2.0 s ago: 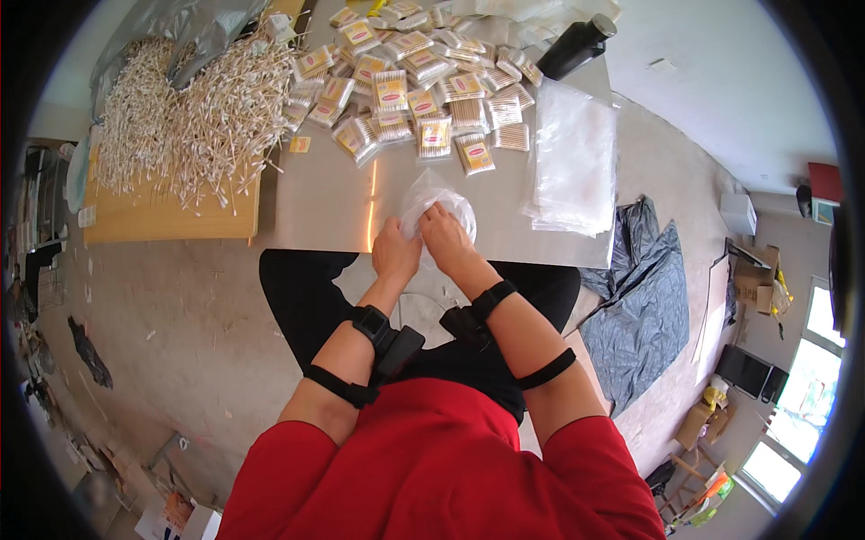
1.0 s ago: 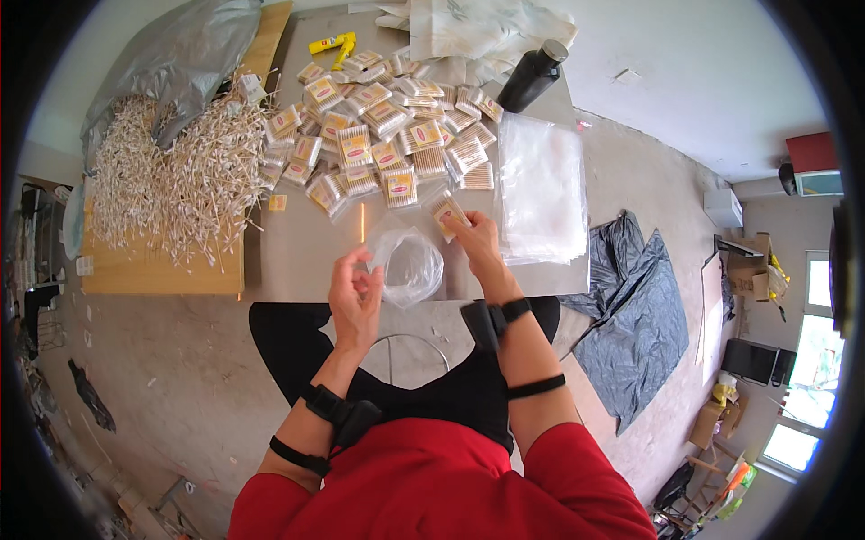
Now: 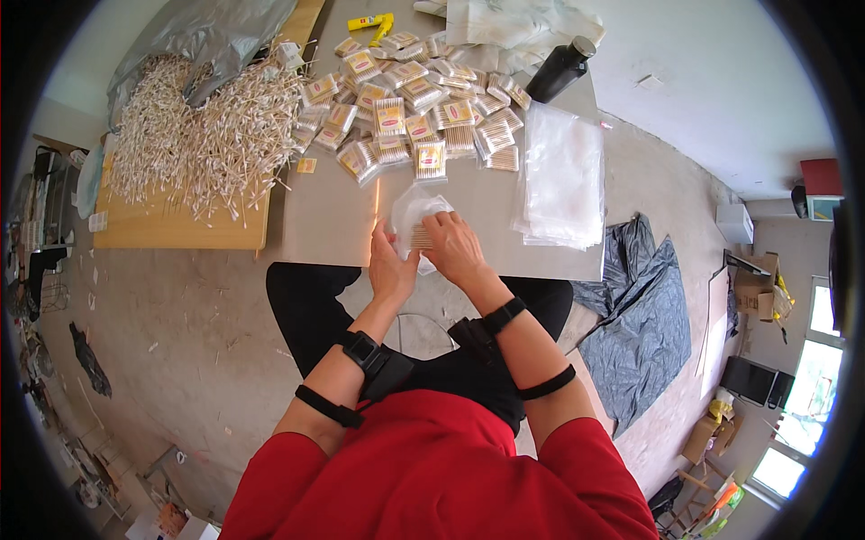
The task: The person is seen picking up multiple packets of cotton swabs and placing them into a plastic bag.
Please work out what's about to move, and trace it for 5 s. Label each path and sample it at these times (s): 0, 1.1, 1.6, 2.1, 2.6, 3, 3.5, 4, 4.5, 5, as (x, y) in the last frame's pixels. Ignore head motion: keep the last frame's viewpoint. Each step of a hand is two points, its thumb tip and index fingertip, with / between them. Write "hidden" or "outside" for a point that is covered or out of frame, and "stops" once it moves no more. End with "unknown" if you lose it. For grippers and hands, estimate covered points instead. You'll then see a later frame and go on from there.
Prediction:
clear plastic bag: (419, 220) (408, 216) (402, 211) (397, 206) (400, 214) (412, 217) (402, 213) (402, 213) (402, 213) (392, 210)
cotton swab packet: (424, 232) (402, 217) (397, 216) (398, 213) (400, 215) hidden hidden hidden hidden hidden
cotton swab packet: (430, 159) (430, 159) (430, 159) (430, 159) (430, 159) (430, 159) (430, 159) (443, 180) (406, 250) (394, 220)
left hand: (416, 249)/(382, 221) (416, 236)/(416, 226) (403, 246)/(402, 227) (389, 265)/(396, 257) (377, 231)/(372, 238) (389, 237)/(385, 248) (376, 226)/(354, 211) (390, 240)/(381, 224) (406, 258)/(397, 241) (399, 245)/(360, 225)
right hand: (429, 251)/(430, 222) (427, 254)/(428, 259) (422, 252)/(427, 251) (398, 245)/(386, 238) (385, 241)/(381, 234) (395, 238)/(393, 234) (442, 173)/(463, 159) (451, 206)/(453, 193) (417, 244)/(426, 234) (391, 219)/(398, 210)

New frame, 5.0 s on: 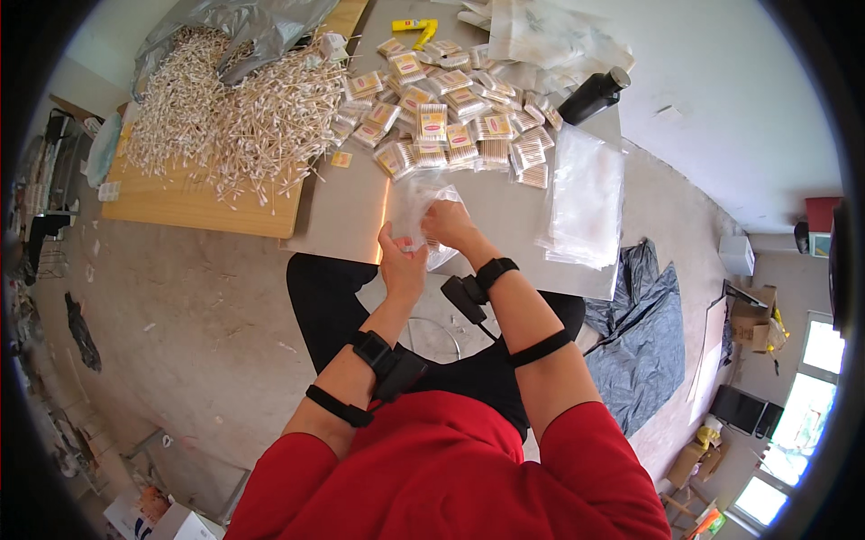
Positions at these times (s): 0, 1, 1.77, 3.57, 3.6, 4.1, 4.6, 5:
clear plastic bag: (424, 213) (442, 208) (439, 217) (436, 225) (438, 225) (439, 230) (440, 232) (464, 236)
left hand: (427, 249)/(389, 225) (433, 227)/(444, 209) (424, 233)/(426, 224) (426, 260)/(421, 258) (428, 260)/(421, 258) (441, 264)/(437, 264) (445, 265)/(437, 270) (435, 248)/(421, 239)
right hand: (421, 223)/(427, 214) (446, 240)/(453, 239) (450, 242)/(466, 238) (438, 246)/(426, 244) (438, 246)/(426, 243) (437, 242)/(430, 239) (438, 243)/(434, 240) (455, 260)/(449, 252)

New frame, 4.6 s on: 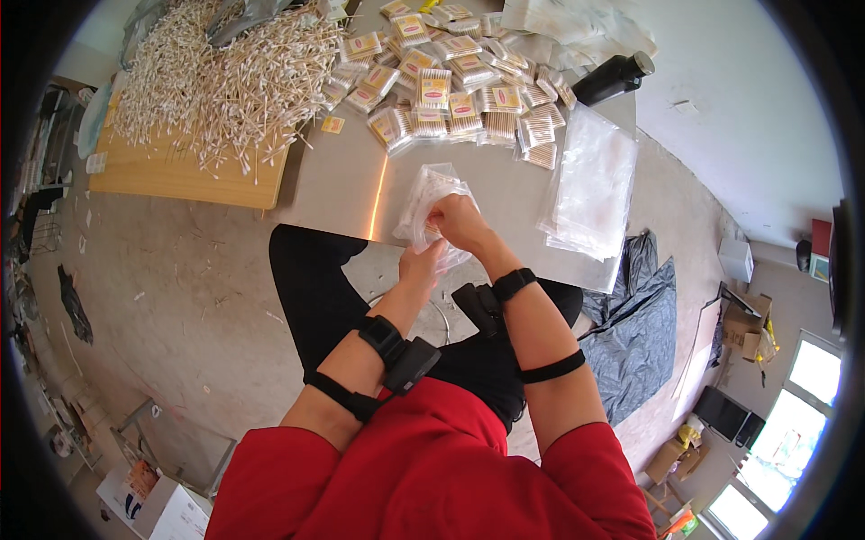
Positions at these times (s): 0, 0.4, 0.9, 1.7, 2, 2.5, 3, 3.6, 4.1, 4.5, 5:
clear plastic bag: (435, 207) (461, 215) (479, 239) (425, 215) (427, 211) (421, 213) (417, 211) (408, 206) (420, 210) (437, 213) (432, 215)
left hand: (439, 242)/(430, 246) (428, 226)/(414, 215) (451, 243)/(446, 223) (425, 224)/(423, 220) (414, 234)/(425, 219) (430, 234)/(428, 224) (421, 229)/(432, 211) (410, 223)/(421, 206) (408, 229)/(359, 215) (412, 195)/(407, 185) (393, 186)/(403, 183)
right hand: (433, 219)/(429, 214) (449, 240)/(443, 232) (506, 257)/(507, 252) (423, 263)/(451, 260) (436, 248)/(423, 246) (442, 242)/(437, 246) (436, 248)/(427, 253) (413, 242)/(404, 245) (463, 244)/(485, 229) (458, 206)/(466, 199) (476, 195)/(461, 198)

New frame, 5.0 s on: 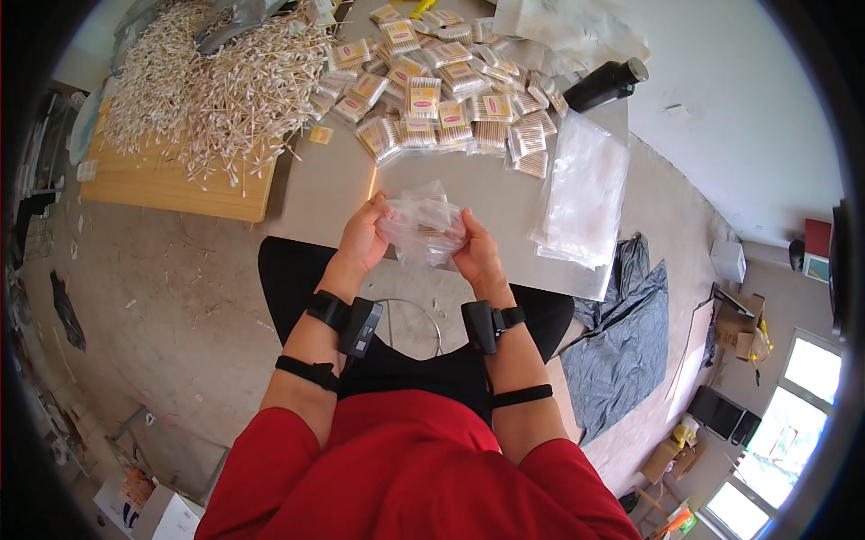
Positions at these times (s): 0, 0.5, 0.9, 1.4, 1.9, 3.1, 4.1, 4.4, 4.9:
clear plastic bag: (423, 227) (420, 225) (417, 230) (426, 227) (423, 225) (431, 209) (422, 213) (426, 213) (433, 209)
left hand: (384, 197)/(394, 194) (399, 239)/(396, 240) (386, 235)/(397, 229) (410, 203)/(413, 190) (399, 247)/(380, 240) (407, 210)/(395, 192) (400, 208)/(396, 203) (401, 205)/(394, 198) (400, 218)/(394, 203)
right hand: (467, 206)/(452, 209) (449, 238)/(445, 244) (458, 238)/(438, 230) (446, 231)/(458, 229) (434, 236)/(421, 217) (441, 217)/(474, 197) (443, 216)/(450, 217) (448, 218)/(461, 217) (414, 226)/(409, 210)

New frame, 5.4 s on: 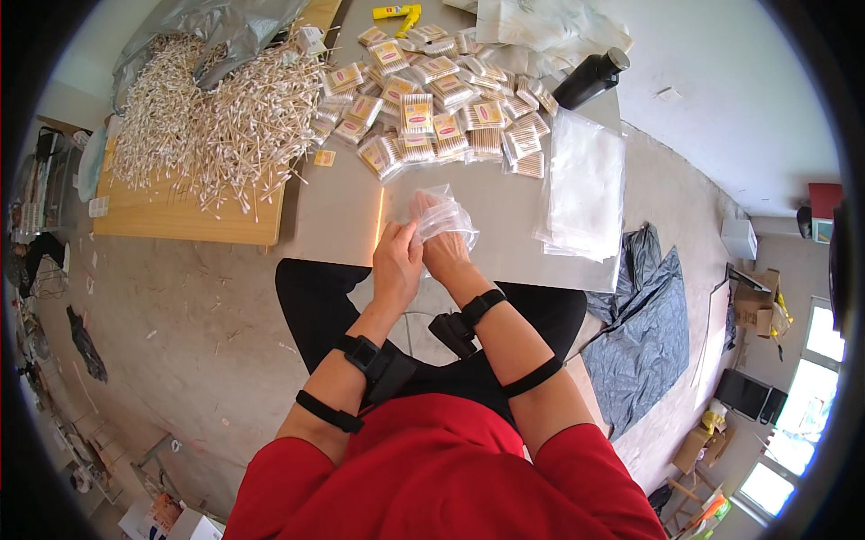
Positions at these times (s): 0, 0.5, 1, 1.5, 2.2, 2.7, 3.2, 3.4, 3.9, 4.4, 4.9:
clear plastic bag: (441, 220) (443, 229) (441, 238) (436, 232) (446, 234) stops
left hand: (417, 238)/(419, 221) (419, 247)/(407, 227) (430, 249)/(396, 221) (414, 240)/(404, 226) (420, 247)/(421, 226) (422, 243)/(407, 232) (428, 243)/(423, 234) (426, 243)/(424, 235) (413, 242)/(402, 228) (409, 239)/(407, 226) (412, 237)/(409, 218)
right hand: (411, 233)/(413, 199) (421, 237)/(421, 213) (458, 246)/(479, 232) (465, 252)/(473, 238) (469, 248)/(471, 234) (446, 250)/(437, 238) (436, 254)/(433, 246) (433, 253)/(432, 246) (438, 258)/(436, 253) (428, 256)/(424, 255) (430, 246)/(429, 240)

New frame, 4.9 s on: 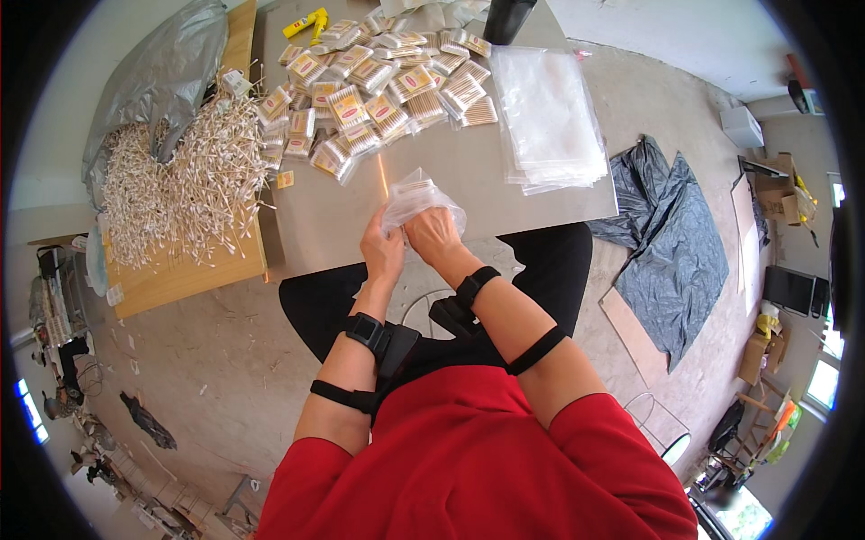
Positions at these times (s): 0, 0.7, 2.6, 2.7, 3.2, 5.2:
clear plastic bag: (422, 202) (420, 204) (414, 215) (414, 213) (416, 200) (404, 205)
cotton swab packet: (412, 82) (412, 82) (424, 237) (422, 233) (420, 217) (415, 222)
left hand: (391, 223)/(384, 205) (402, 221)/(392, 213) (404, 246)/(359, 233) (404, 243)/(356, 230) (397, 240)/(383, 224) (418, 238)/(414, 221)
right hand: (410, 225)/(409, 220) (429, 218)/(448, 213) (437, 258)/(428, 223) (435, 254)/(424, 222) (427, 229)/(427, 221) (429, 210)/(446, 185)

